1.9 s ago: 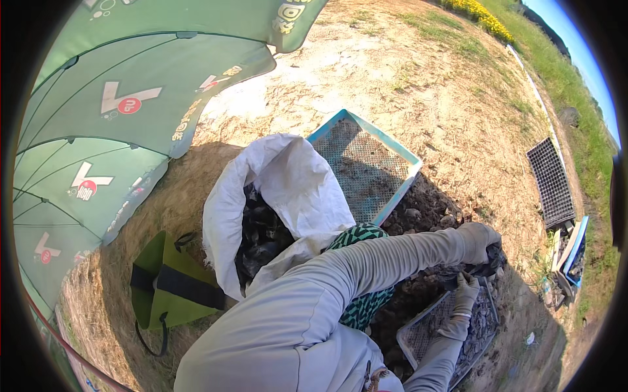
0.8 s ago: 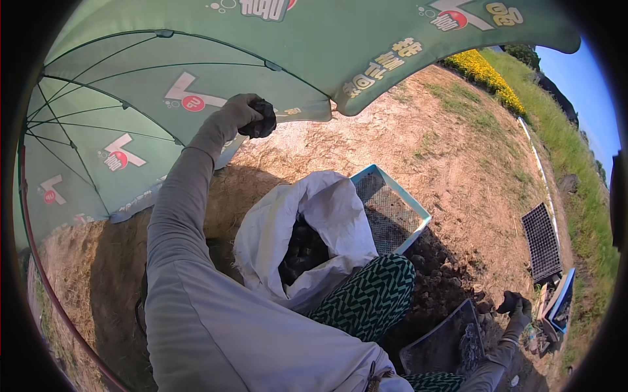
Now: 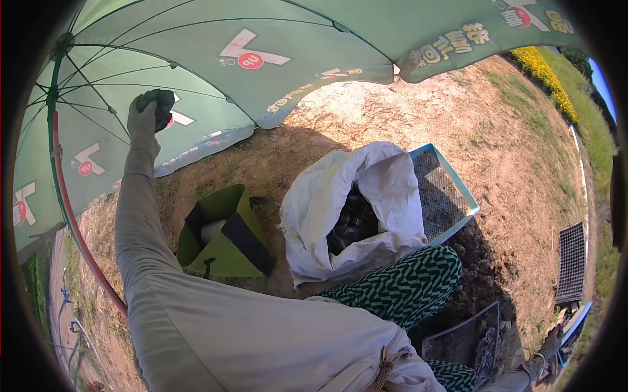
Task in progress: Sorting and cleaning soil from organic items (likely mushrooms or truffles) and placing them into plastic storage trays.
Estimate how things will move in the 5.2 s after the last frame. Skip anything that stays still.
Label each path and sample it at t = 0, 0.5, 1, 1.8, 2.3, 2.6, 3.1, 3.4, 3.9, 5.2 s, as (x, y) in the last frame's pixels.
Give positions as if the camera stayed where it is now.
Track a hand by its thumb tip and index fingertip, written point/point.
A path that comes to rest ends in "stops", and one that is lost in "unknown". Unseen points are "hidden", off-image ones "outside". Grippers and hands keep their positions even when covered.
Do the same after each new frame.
green 7up parasol: (182, 78) (182, 78) (182, 78) (59, 203) (58, 224) (58, 228) (56, 241) (63, 242) (63, 272) (430, 98)
bunch of crumpled black plastic pots: (158, 106) (338, 178) hidden hidden hidden hidden hidden hidden hidden hidden
left hand: (154, 103)/(144, 96) (337, 218)/(348, 190) (495, 344)/(514, 344) outside outside outside (432, 379)/(436, 381) (426, 389)/(429, 390) (455, 375)/(458, 378) (492, 315)/(498, 311)
right hand: (557, 326)/(558, 324) (516, 376)/(519, 372) unknown

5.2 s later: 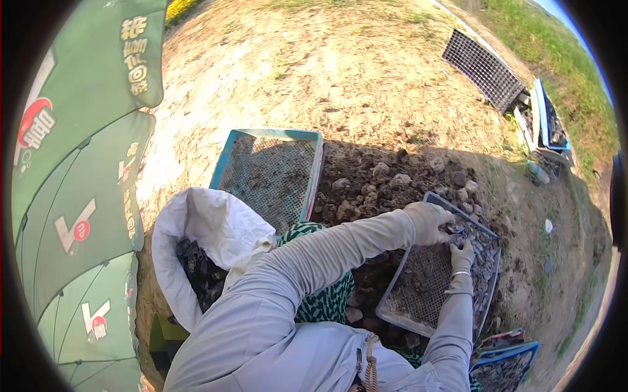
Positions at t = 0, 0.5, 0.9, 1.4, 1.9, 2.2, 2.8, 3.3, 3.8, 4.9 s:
small black plastic seedling pot: (458, 238) (423, 261) (422, 246) (433, 222) (398, 161) (407, 181) hidden hidden hidden hidden
small black plastic seedling pot: hidden hidden hidden hidden hidden hidden (443, 213) (441, 224) (435, 239) (417, 237)
left hand: (446, 241)/(449, 224) (436, 241)/(442, 223) (420, 235)/(426, 215) (414, 216)/(419, 197) (402, 168)/(404, 157) (409, 155)/(405, 146) (410, 193)/(408, 182) (430, 208)/(430, 190) (443, 213)/(441, 196) (422, 179)/(420, 163)
right hand: (451, 246)/(457, 244) (420, 272)/(433, 260) (410, 254)/(424, 241) (431, 222)/(435, 219) (396, 162)/(398, 161) (418, 178)/(420, 177) (438, 219)/(444, 209) (447, 219)/(450, 211) (440, 234)/(442, 227) (411, 242)/(426, 231)

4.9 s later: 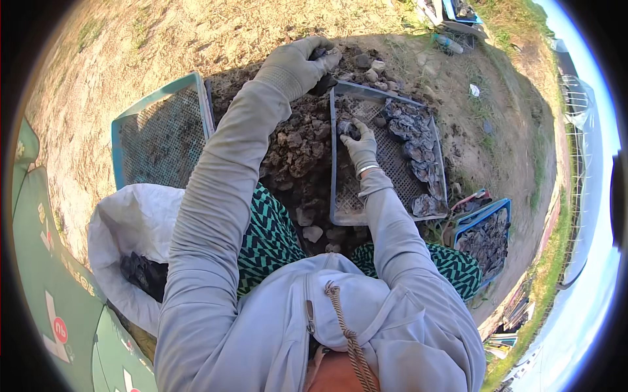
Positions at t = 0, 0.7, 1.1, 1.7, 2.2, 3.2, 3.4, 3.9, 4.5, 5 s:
bunch of crumpled black plastic pots: (321, 69) (337, 63) (329, 78) (342, 86) (343, 68) (330, 71) (319, 70) (335, 63) (346, 64) (336, 60)
small black plastic seedling pot: (347, 130) (345, 69) hidden hidden hidden hidden hidden hidden hidden hidden
small black plastic seedling pot: hidden hidden (398, 105) (384, 119) (373, 135) (345, 77) (334, 72) hidden hidden hidden
small black plastic seedling pot: hidden hidden hidden hidden hidden hidden hidden (395, 129) (369, 151) (372, 145)
left hand: (332, 61)/(325, 47) (341, 71)/(350, 52) (340, 82)/(333, 69) (352, 91)/(348, 78) (357, 73)/(350, 61) (335, 79)/(335, 55) (322, 80)/(321, 58) (332, 68)/(328, 58) (350, 66)/(340, 59) (343, 64)/(331, 56)
right hand: (343, 137)/(354, 121) (348, 57)/(346, 50) (392, 110)/(395, 108) (391, 121)/(392, 121) (368, 141)/(380, 128) (350, 61)/(351, 60) (345, 59)/(339, 55) (394, 137)/(399, 131) (367, 155)/(370, 143) (378, 135)/(379, 134)

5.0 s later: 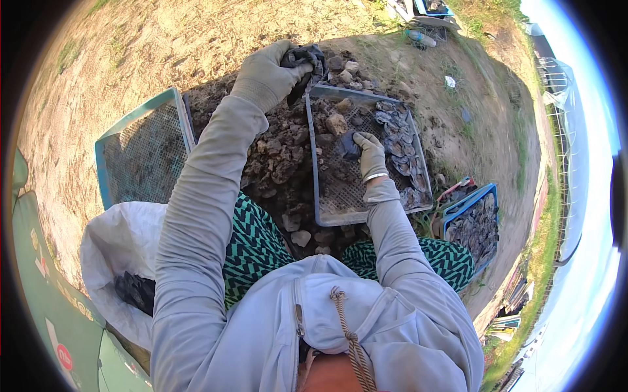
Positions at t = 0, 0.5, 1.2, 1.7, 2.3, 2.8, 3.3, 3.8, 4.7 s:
bunch of crumpled black plastic pots: (303, 65) (319, 81) (335, 107) (339, 103) (333, 100) (332, 94) (333, 102) (349, 113) (338, 116)
small black plastic seedling pot: (348, 145) (362, 103) hidden hidden hidden hidden hidden hidden hidden
small black plastic seedling pot: hidden hidden (399, 163) (370, 169) (366, 164) (359, 147) (369, 131) hidden hidden
small black plastic seedling pot: hidden hidden hidden (413, 199) (413, 199) (412, 199) (410, 198) (408, 198) (379, 175)
left hand: (310, 68)/(299, 62) (314, 87)/(311, 74) (333, 109)/(330, 97) (336, 106)/(334, 93) (329, 105)/(327, 92) (334, 102)/(335, 78) (333, 105)/(336, 88) (348, 124)/(352, 110) (338, 125)/(341, 107)
right hand: (354, 135)/(355, 134) (372, 99)/(373, 95) (396, 168)/(403, 165) (376, 166)/(382, 160) (371, 154)/(374, 152) (368, 147)/(369, 144) (373, 129)/(376, 127) (403, 181)/(408, 170) (369, 183)/(379, 169)

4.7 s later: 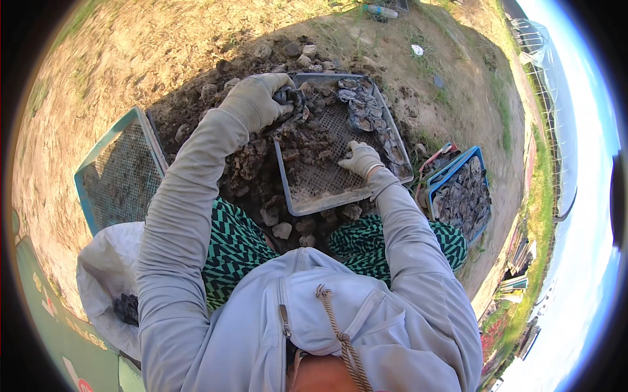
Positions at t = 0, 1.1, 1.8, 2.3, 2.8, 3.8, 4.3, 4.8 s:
bunch of crumpled black plastic pots: (289, 102) (301, 100) (302, 120) (299, 101) (304, 96) (289, 81) (300, 113) (312, 102)
small black plastic seedling pot: (351, 154) (330, 156) (316, 108) hidden hidden hidden hidden hidden
small black plastic seedling pot: hidden hidden hidden (360, 124) (347, 150) (321, 111) (312, 108) hidden
left hand: (290, 110)/(291, 92) (300, 105)/(301, 87) (301, 110)/(315, 94) (296, 108)/(297, 85) (298, 107)/(303, 83) (288, 91)/(287, 63) (294, 124)/(304, 105) (312, 110)/(314, 89)
right hand: (342, 165)/(351, 148) (335, 155)/(340, 150) (315, 111)/(309, 103) (362, 134)/(368, 125) (355, 146)/(359, 139) (326, 104)/(330, 101) (318, 110)/(314, 103) (390, 134)/(395, 132)

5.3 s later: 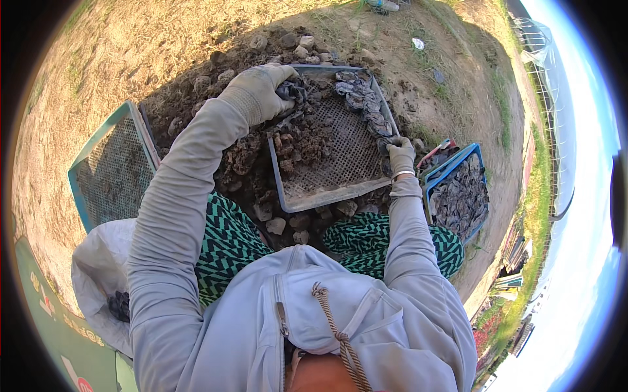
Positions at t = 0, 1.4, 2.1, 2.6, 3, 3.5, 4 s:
bunch of crumpled black plastic pots: (291, 96) (295, 88) (311, 88) (309, 85) (311, 85) (310, 81) (309, 78)
small black plastic seedling pot: (389, 146) (331, 140) hidden hidden hidden hidden hidden
small black plastic seedling pot: hidden hidden (372, 133) (352, 125) (331, 142) (327, 147) (325, 130)
left hand: (288, 102)/(293, 81) (288, 96)/(294, 74) (301, 109)/(303, 79) (296, 98)/(299, 67) (298, 99)/(302, 67) (295, 98)/(298, 63) (294, 96)/(297, 60)
right hand: (388, 147)/(392, 141) (328, 126)/(330, 122) (383, 99)/(381, 98) (357, 134)/(361, 129) (329, 137)/(339, 125) (324, 140)/(330, 138) (330, 121)/(329, 121)

